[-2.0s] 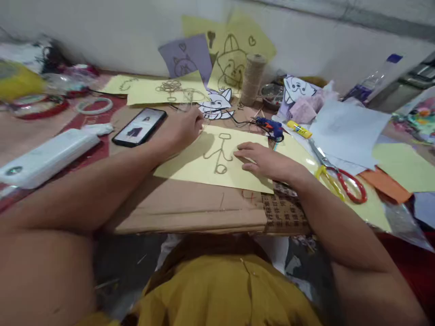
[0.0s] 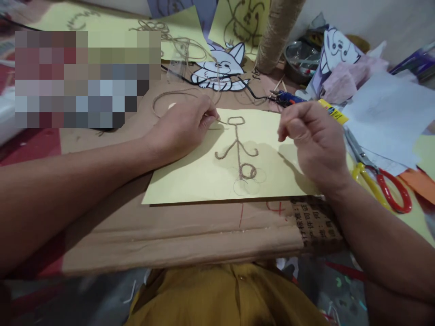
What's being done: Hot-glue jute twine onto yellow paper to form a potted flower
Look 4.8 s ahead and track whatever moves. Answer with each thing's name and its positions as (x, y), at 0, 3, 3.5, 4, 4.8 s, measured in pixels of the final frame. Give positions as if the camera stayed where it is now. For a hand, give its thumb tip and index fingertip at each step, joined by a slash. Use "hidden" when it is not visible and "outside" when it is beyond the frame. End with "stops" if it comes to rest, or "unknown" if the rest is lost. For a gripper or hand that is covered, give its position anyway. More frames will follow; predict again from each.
blue hot glue gun: (291, 101) (291, 101) (293, 105) (365, 51) (311, 127)
length of jute twine: (167, 94) (270, 97) (174, 89) stops
left hand: (210, 118)/(214, 121) (235, 93)/(239, 100) (229, 106)/(230, 109) stops
right hand: (283, 120)/(285, 131) (311, 94)/(304, 95) (303, 99)/(302, 115) (304, 95)/(300, 93) (311, 147)/(306, 153)

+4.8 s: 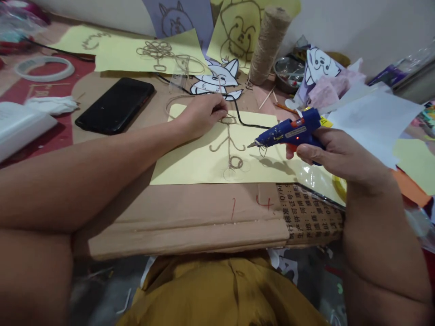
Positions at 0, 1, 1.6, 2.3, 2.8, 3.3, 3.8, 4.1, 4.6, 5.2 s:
blue hot glue gun: (292, 131) (285, 142) (285, 142) (287, 141) (290, 142) (288, 141) (292, 142) (293, 143) (293, 143) (289, 141)
right hand: (293, 148)/(291, 154) (285, 159)/(287, 166) (287, 158)/(290, 167) (288, 158)/(290, 163) (291, 160)/(281, 156) (289, 160)/(281, 155) (294, 161)/(288, 159) (295, 161)/(294, 162) (295, 161)/(291, 161) (288, 160)/(277, 151)

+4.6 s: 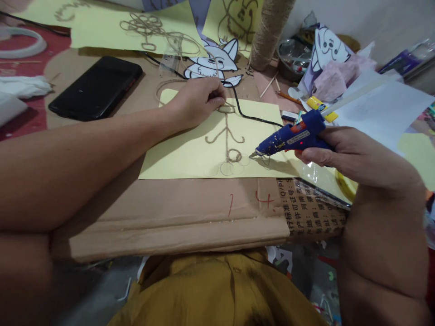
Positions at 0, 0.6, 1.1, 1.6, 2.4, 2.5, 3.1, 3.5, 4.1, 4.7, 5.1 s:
right hand: (299, 155)/(293, 154) (291, 153)/(278, 144) (288, 153)/(274, 140) (290, 153)/(276, 142) (293, 155)/(279, 143) (295, 156)/(282, 145) (292, 153)/(281, 143) (289, 152)/(276, 139) (292, 154)/(282, 145) (299, 151)/(297, 156) (298, 154)/(294, 156)

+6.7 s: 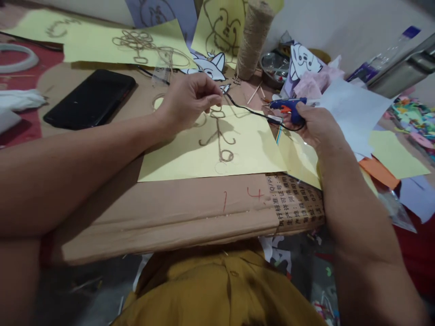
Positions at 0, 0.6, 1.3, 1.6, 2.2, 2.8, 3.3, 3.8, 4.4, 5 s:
length of jute twine: (204, 114) (229, 111) (242, 125) (244, 126) (250, 117) stops
left hand: (232, 101)/(218, 101) (248, 86)/(236, 94) (223, 130)/(226, 131) (221, 143)/(229, 146) (220, 152)/(230, 158) (223, 153)/(233, 157) (223, 153)/(235, 158) (223, 154)/(232, 158) (221, 155)/(234, 157) (220, 152)/(235, 154)
right hand: (293, 102)/(290, 115) (218, 91)/(222, 84) (248, 139)/(242, 140) (247, 148)/(241, 148) (249, 149)/(244, 152) (248, 153)/(243, 156) (248, 154)/(239, 155) stops

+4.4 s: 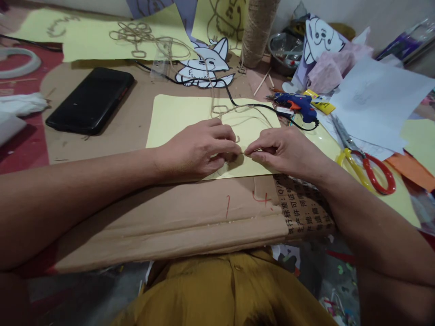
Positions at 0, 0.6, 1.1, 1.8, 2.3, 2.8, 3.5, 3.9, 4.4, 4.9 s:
left hand: (224, 154)/(239, 156) (223, 151)/(239, 152) (227, 152)/(242, 157) (220, 148)/(233, 150) (225, 152)/(241, 156) (223, 152)/(241, 156) (212, 139)/(226, 142) (220, 149)/(236, 151) (229, 155)/(241, 155) (220, 128)/(226, 129)
right hand: (254, 154)/(243, 157) (254, 155)/(243, 156) (254, 157)/(245, 157) (255, 160)/(245, 161) (255, 162)/(244, 161) (254, 164)/(244, 158) (245, 164)/(239, 156) (251, 158)/(246, 153) (258, 165)/(246, 160) (257, 164)/(247, 155)

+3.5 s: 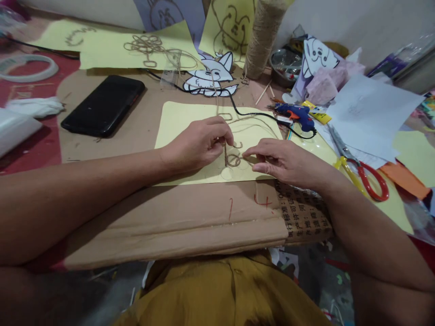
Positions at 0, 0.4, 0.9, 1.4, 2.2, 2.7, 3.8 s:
yellow paper with twine flower stem: (224, 142) (224, 142) (224, 142) (224, 142) (224, 142) (226, 144) (234, 169)
length of jute twine: (260, 120) (262, 123) (262, 123) (262, 123) (262, 123) (262, 123) (292, 166)
left hand: (216, 144)/(230, 147) (224, 154)/(239, 156) (233, 160)/(243, 160) (225, 134)/(230, 135) (212, 115)/(212, 111) (217, 121)/(213, 106) (223, 130)/(219, 121)
right hand: (248, 169)/(241, 161) (253, 163)/(249, 158) (260, 169)/(248, 164) (258, 169)/(249, 160) (250, 143)/(243, 136) (242, 124)/(243, 123) (270, 119)/(268, 119)

